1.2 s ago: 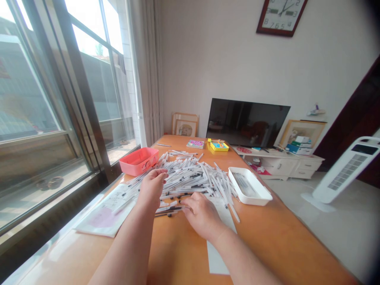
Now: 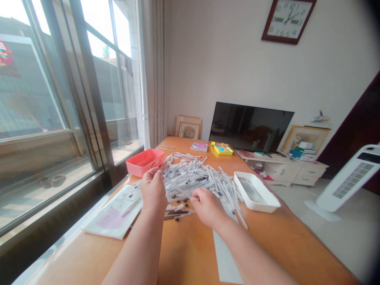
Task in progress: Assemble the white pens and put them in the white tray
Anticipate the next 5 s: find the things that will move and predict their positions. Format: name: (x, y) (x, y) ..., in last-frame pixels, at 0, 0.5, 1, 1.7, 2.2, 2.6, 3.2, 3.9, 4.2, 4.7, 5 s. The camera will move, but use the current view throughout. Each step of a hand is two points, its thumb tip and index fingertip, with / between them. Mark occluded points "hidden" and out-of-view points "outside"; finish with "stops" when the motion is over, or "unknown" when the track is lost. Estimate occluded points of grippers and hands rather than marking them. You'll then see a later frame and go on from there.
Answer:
translucent white pen barrel: (161, 167) (184, 180) (183, 184) (191, 192) (199, 188) (208, 193) (210, 195) (202, 193) (199, 192) (198, 191) (201, 193)
thin black ink refill: (213, 209) (213, 209) (207, 207) (214, 188) (227, 183) (233, 182) (231, 186) hidden hidden hidden hidden
left hand: (162, 171)/(160, 169) (194, 179)/(192, 184) (191, 177)/(187, 180) (198, 185)/(197, 183) (203, 192)/(207, 191) (213, 201)/(215, 203) (213, 203)/(216, 205) (201, 191)/(203, 191) (201, 191)/(203, 191) (201, 192)/(204, 192) (203, 191)/(206, 194)
right hand: (194, 199)/(194, 202) (202, 198)/(202, 200) (214, 211)/(214, 212) (220, 190)/(218, 187) (234, 178)/(229, 176) (239, 176)/(232, 174) (224, 181)/(219, 176) (213, 204)/(205, 199) (214, 205)/(206, 202) (210, 211)/(206, 209) (211, 203)/(210, 203)

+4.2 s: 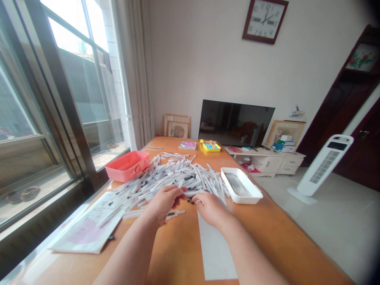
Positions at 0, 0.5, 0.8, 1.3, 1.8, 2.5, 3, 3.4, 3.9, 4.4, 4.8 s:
translucent white pen barrel: (183, 192) (182, 191) (186, 194) (194, 193) (194, 193) (194, 194) (196, 196) stops
small black pen tip: (191, 201) (192, 207) (192, 197) (199, 194) (197, 195) (196, 195) hidden hidden hidden hidden hidden
left hand: (185, 191)/(188, 191) (185, 192)/(188, 192) (187, 191)/(190, 193) (193, 194)/(198, 203) (194, 195)/(197, 204) (195, 195)/(197, 204) (197, 198)/(198, 207) stops
right hand: (200, 203)/(193, 202) (197, 210)/(192, 209) (197, 202)/(195, 202) (203, 188)/(200, 185) (201, 190)/(198, 187) (199, 192)/(197, 189) (199, 192)/(201, 197) (202, 187)/(202, 197) (200, 189)/(203, 199) (200, 190)/(205, 200) (203, 187)/(203, 196)

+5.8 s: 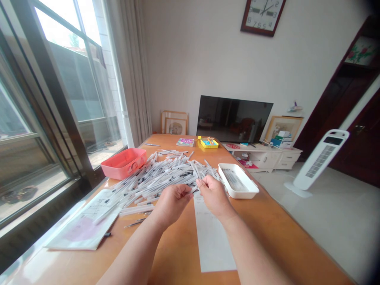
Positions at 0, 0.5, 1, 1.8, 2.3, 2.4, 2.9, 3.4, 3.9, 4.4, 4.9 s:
translucent white pen barrel: (197, 180) (199, 179) (200, 184) (199, 196) (191, 188) (190, 188) (187, 188) (184, 186) (184, 186) (185, 186) (188, 183)
left hand: (195, 195)/(192, 199) (195, 194)/(192, 202) (187, 184)/(183, 191) (183, 180)/(179, 188) (171, 174)/(166, 180) (170, 173)/(165, 180) (169, 173)/(164, 180) (173, 174)/(168, 180) (174, 174)/(169, 182) stops
right hand: (199, 180)/(203, 189) (201, 178)/(203, 186) (202, 186)/(201, 191) (204, 207)/(199, 204) (194, 187)/(196, 187) (194, 186)/(196, 186) (189, 186)/(191, 189) (186, 188)/(186, 191) stops

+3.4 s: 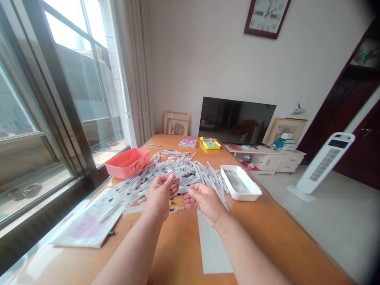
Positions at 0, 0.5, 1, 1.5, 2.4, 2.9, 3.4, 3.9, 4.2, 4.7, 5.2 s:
translucent white pen barrel: (187, 187) (187, 187) (189, 186) (192, 184) (220, 172) (244, 179) (241, 178) hidden hidden hidden hidden
left hand: (177, 174)/(171, 180) (178, 175)/(172, 182) (180, 175)/(173, 182) (180, 176)/(174, 182) (181, 177)/(178, 178) (181, 177)/(177, 178) (178, 177)/(176, 179) (175, 175)/(173, 176) (170, 174)/(167, 175) (162, 172)/(160, 173) (163, 173)/(160, 174)
right hand: (189, 188)/(189, 191) (189, 188)/(189, 193) (190, 187)/(191, 193) (191, 187)/(191, 193) (222, 176)/(222, 177) (251, 184)/(250, 182) (247, 181)/(248, 182) (237, 179)/(234, 181) (209, 190)/(204, 188) (208, 198)/(200, 193) (207, 200)/(203, 199)

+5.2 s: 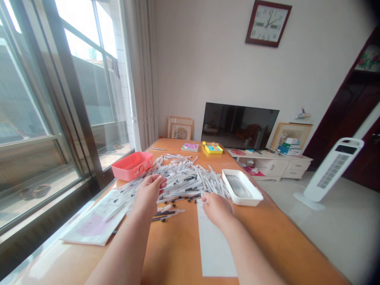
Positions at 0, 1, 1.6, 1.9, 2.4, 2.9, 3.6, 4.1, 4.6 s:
translucent white pen barrel: hidden hidden hidden hidden hidden hidden (161, 185) (154, 179) (160, 186)
thin black ink refill: hidden hidden hidden hidden (187, 202) (190, 198) (193, 191) (201, 183) (204, 183)
left hand: (166, 176)/(163, 177) (168, 190)/(169, 187) (164, 181)/(163, 180) (163, 180)/(161, 180) (156, 202)/(159, 201) (158, 209)/(161, 207) (161, 188)/(163, 189) (160, 176)/(155, 178) (160, 180)/(157, 180)
right hand: (207, 204)/(204, 203) (189, 212)/(186, 212) (185, 212)/(185, 213) (186, 214)/(187, 214) (197, 207)/(197, 209) (201, 198)/(199, 197) (207, 192)/(202, 189) (213, 183)/(211, 181) (219, 181)/(216, 179)

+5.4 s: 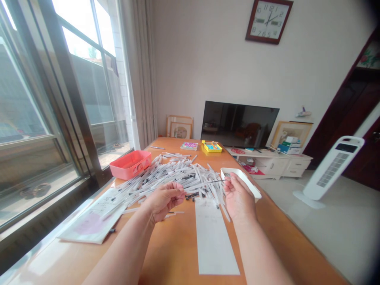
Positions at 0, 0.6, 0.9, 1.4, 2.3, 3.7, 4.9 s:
translucent white pen barrel: (180, 190) (196, 200) (191, 207) (186, 191) (181, 189) (192, 194) (196, 197)
thin black ink refill: (216, 181) (204, 189) hidden hidden hidden hidden hidden
left hand: (184, 192)/(181, 190) (196, 208)/(199, 206) (196, 200)/(197, 201) (189, 192)/(188, 194) (186, 190)/(185, 192) (196, 196)/(193, 204) (198, 202)/(195, 205)
right hand: (232, 176)/(232, 174) (210, 182)/(209, 181) (199, 188)/(200, 183) (210, 197)/(205, 195) (196, 203)/(195, 203) (203, 186)/(201, 193) (200, 189)/(209, 200)

